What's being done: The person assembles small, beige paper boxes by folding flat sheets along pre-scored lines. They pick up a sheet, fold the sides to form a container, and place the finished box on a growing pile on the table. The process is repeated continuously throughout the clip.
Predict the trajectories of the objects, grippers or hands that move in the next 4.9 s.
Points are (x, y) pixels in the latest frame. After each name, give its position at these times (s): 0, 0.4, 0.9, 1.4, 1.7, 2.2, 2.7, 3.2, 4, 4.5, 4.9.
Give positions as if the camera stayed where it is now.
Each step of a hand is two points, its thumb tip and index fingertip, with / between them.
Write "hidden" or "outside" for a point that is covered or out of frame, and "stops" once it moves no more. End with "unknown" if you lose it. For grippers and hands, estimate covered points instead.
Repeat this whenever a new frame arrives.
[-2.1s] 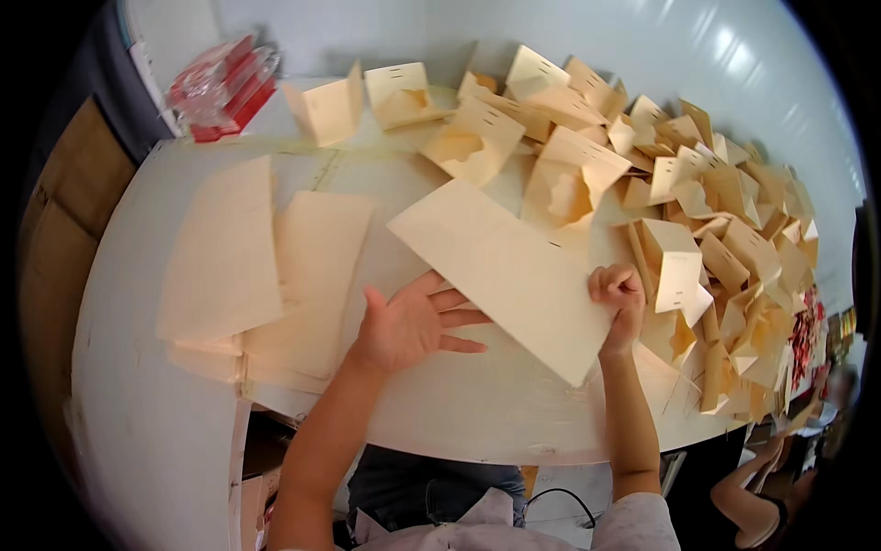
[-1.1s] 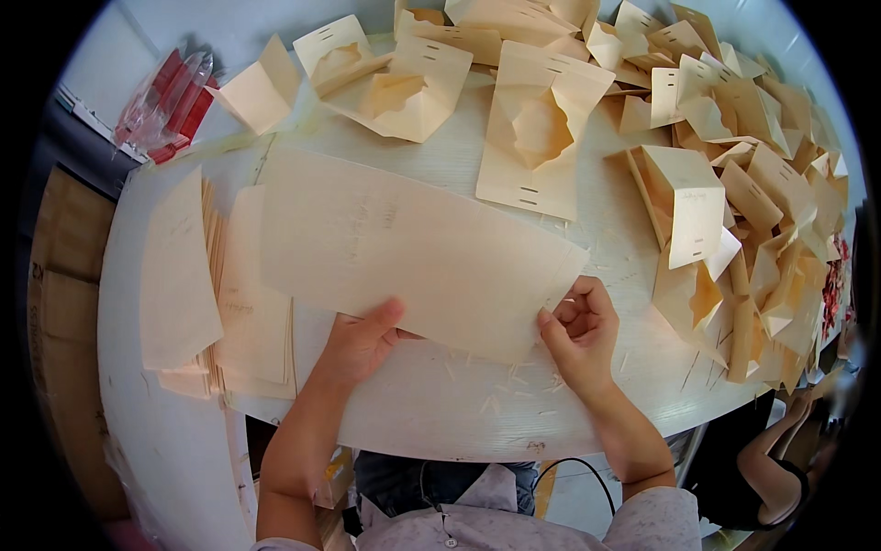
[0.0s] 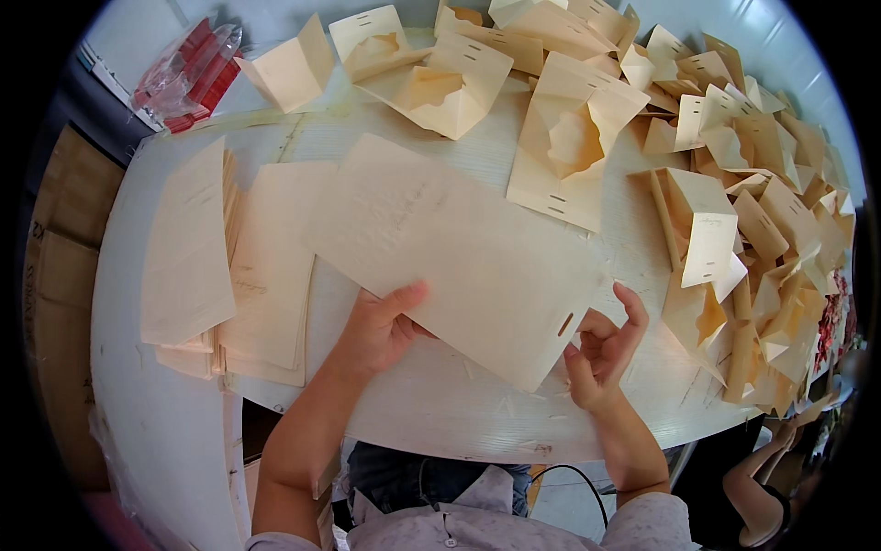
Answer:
beige paper box blank: (457, 259) (451, 244) (455, 247) (454, 247) (453, 247) (451, 246) (450, 247) (450, 247) (448, 246) (464, 292) (546, 263)
left hand: (420, 284)/(429, 252) (432, 297)/(440, 267) (452, 313)/(460, 290) (442, 300)/(446, 277) (438, 298)/(448, 277) (438, 296)/(446, 274) (437, 294)/(447, 274) (438, 293)/(446, 275) (438, 292)/(445, 274) (429, 310)/(436, 274) (407, 326)/(471, 283)
right hand: (571, 351)/(617, 285) (564, 332)/(617, 272) (563, 325)/(615, 273) (556, 329)/(604, 273) (562, 331)/(606, 272) (566, 341)/(595, 277) (565, 335)/(591, 277) (561, 329)/(589, 275) (565, 335)/(583, 283) (603, 316)/(601, 261) (569, 332)/(570, 288)

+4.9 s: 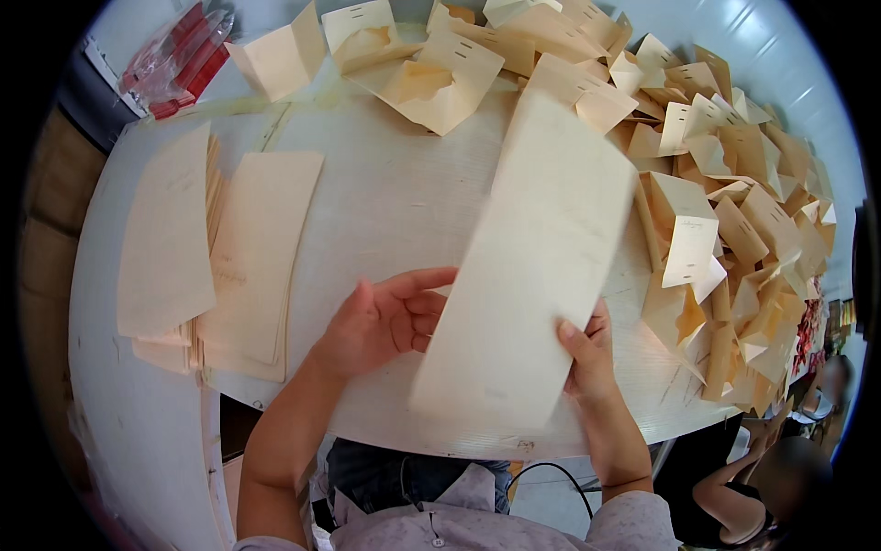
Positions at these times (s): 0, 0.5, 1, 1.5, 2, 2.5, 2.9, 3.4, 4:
beige paper box blank: (530, 259) (545, 270) (449, 216) (435, 235) (439, 238) (438, 232) stops
left hand: (393, 318)/(457, 276) (410, 283)/(426, 267) (316, 236)/(334, 210) (412, 277)/(404, 239) (419, 285)/(418, 252) (424, 283)/(423, 259) (402, 262)/(401, 232) (409, 267)/(410, 241) (408, 265)/(407, 238)
right hand: (552, 328)/(553, 284) (553, 328)/(543, 312) (552, 307)/(555, 304) (552, 313)/(569, 277) (551, 314)/(582, 276) (553, 306)/(584, 276) (553, 319)/(585, 277) (556, 314)/(594, 271) (557, 313)/(595, 276)

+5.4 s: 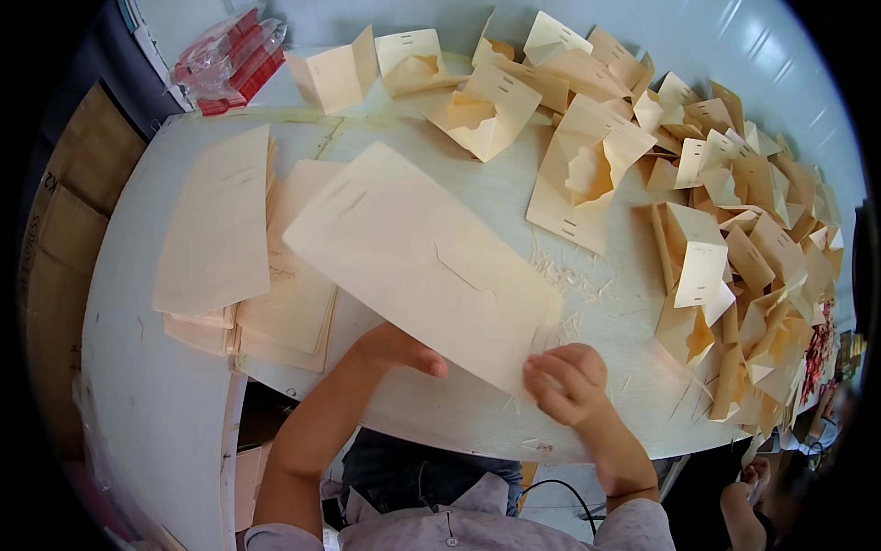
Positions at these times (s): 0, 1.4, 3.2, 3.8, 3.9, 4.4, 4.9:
beige paper box blank: (429, 269) (482, 298) (498, 325) (497, 314) (498, 311) (500, 314) (512, 338)
left hand: (448, 370)/(471, 305) (500, 405)/(510, 374) (478, 338)/(488, 317) (472, 328)/(479, 317) (471, 327)/(479, 314) (475, 328)/(482, 310) (489, 333)/(505, 304)
right hand: (535, 369)/(530, 370) (521, 359)/(578, 291) (539, 360)/(565, 301) (529, 367)/(568, 292) (526, 365)/(571, 290) (544, 348)/(581, 291) (553, 348)/(577, 292)

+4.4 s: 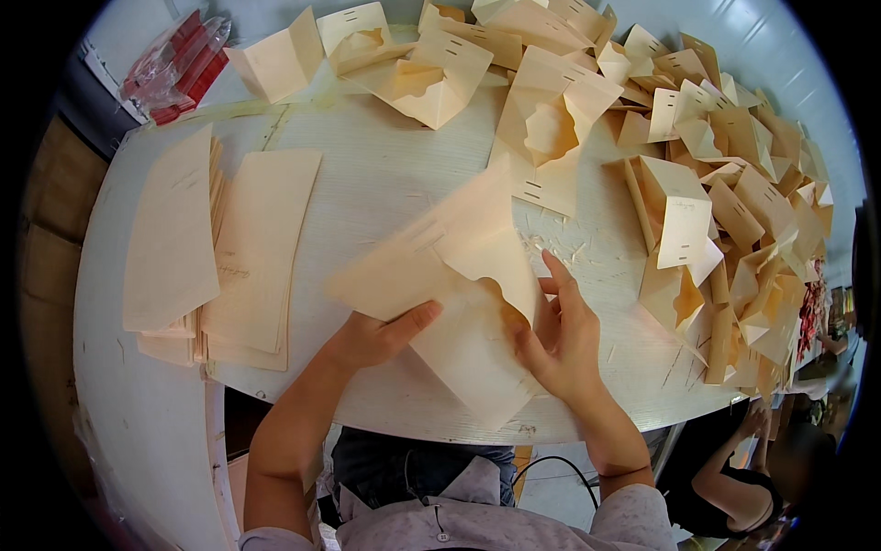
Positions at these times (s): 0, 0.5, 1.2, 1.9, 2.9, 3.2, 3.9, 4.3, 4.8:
beige paper box blank: (461, 292) (476, 317) (497, 361) (504, 345) (384, 281) (413, 285) (307, 331) (313, 318) (321, 319)
left hand: (435, 310)/(440, 289) (448, 315)/(463, 281) (461, 347)/(505, 306) (468, 343)/(485, 299) (383, 316)/(387, 289) (392, 322)/(388, 292) (257, 357)/(344, 287) (239, 381)/(316, 293) (236, 346)/(357, 274)
right hand: (514, 325)/(550, 258) (525, 323)/(546, 260) (531, 331)/(535, 303) (537, 304)/(550, 285) (395, 350)/(416, 290) (402, 339)/(439, 277) (343, 452)/(341, 407) (355, 438)/(332, 366) (383, 415)/(374, 405)

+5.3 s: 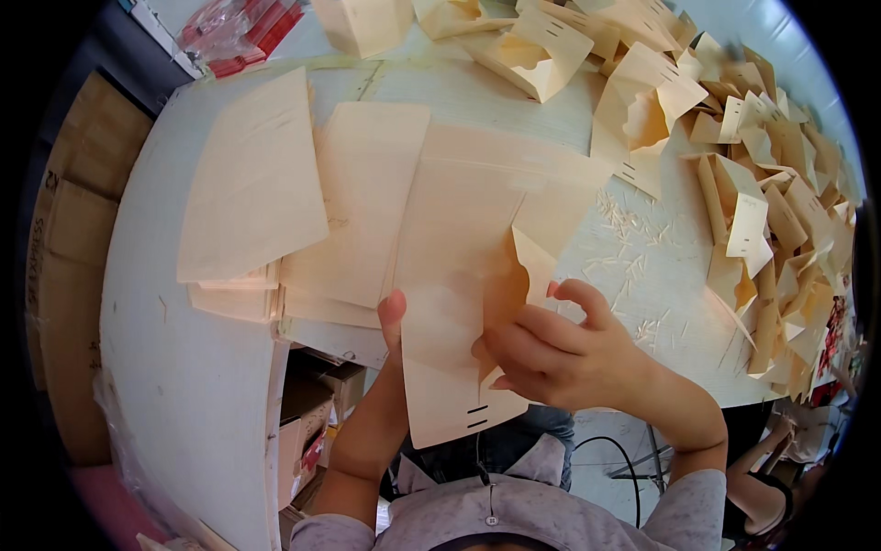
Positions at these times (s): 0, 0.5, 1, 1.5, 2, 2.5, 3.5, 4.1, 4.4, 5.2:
beige paper box blank: (475, 282) (476, 288) (485, 304) (492, 300) (475, 312) (457, 327) (472, 311) (473, 323) (440, 332) (427, 322)
left hand: (365, 291)/(457, 248) (370, 285)/(453, 261) (388, 276)/(479, 268) (402, 275)/(492, 266) (390, 286)/(459, 258) (383, 278)/(442, 249) (376, 349)/(436, 241) (440, 263)/(468, 243) (421, 256)/(447, 230) (396, 261)/(458, 226)
right hand: (504, 371)/(501, 355) (522, 343)/(512, 322) (509, 350)/(516, 336) (511, 367)/(506, 352) (476, 370)/(492, 352) (454, 358)/(459, 325) (487, 329)/(479, 287) (488, 362)/(486, 359) (488, 363)/(446, 356) (446, 390)/(434, 328)

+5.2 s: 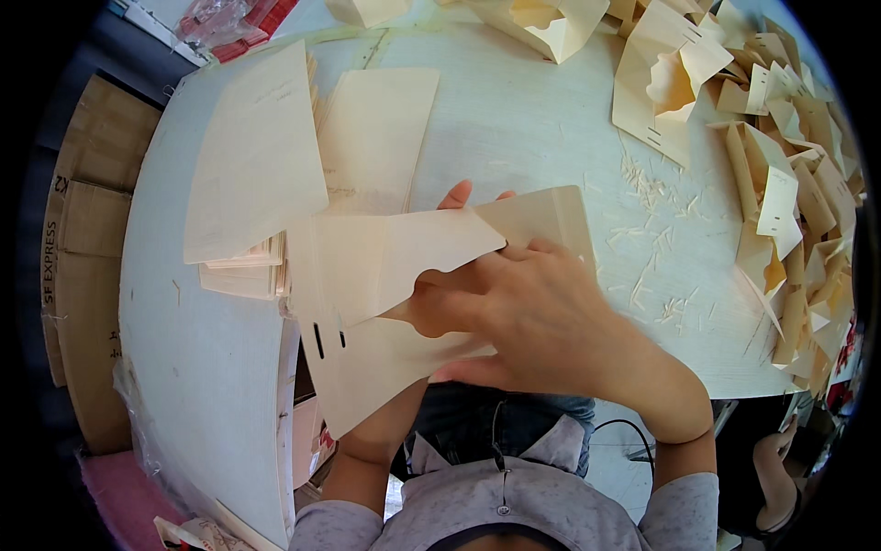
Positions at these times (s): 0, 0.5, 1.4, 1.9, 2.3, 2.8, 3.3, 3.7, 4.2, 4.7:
beige paper box blank: (434, 296) (470, 300) (433, 305) (446, 306) (508, 326) (509, 328) (465, 321) (453, 316) (460, 333) (453, 368)
left hand: (399, 230)/(469, 191) (422, 227)/(482, 190) (362, 269)/(440, 196) (380, 287)/(427, 205) (467, 316)/(472, 221) (490, 312)/(490, 239) (379, 232)/(399, 189) (366, 227)/(390, 191) (363, 271)/(358, 219) (385, 281)/(367, 233)
right hand: (455, 370)/(442, 302) (465, 387)/(460, 318) (475, 432)/(490, 411) (478, 415)/(471, 399) (517, 366)/(543, 277) (496, 364)/(522, 293) (578, 416)/(620, 360) (469, 400)/(504, 378) (502, 383)/(512, 356) (500, 419)/(478, 409)

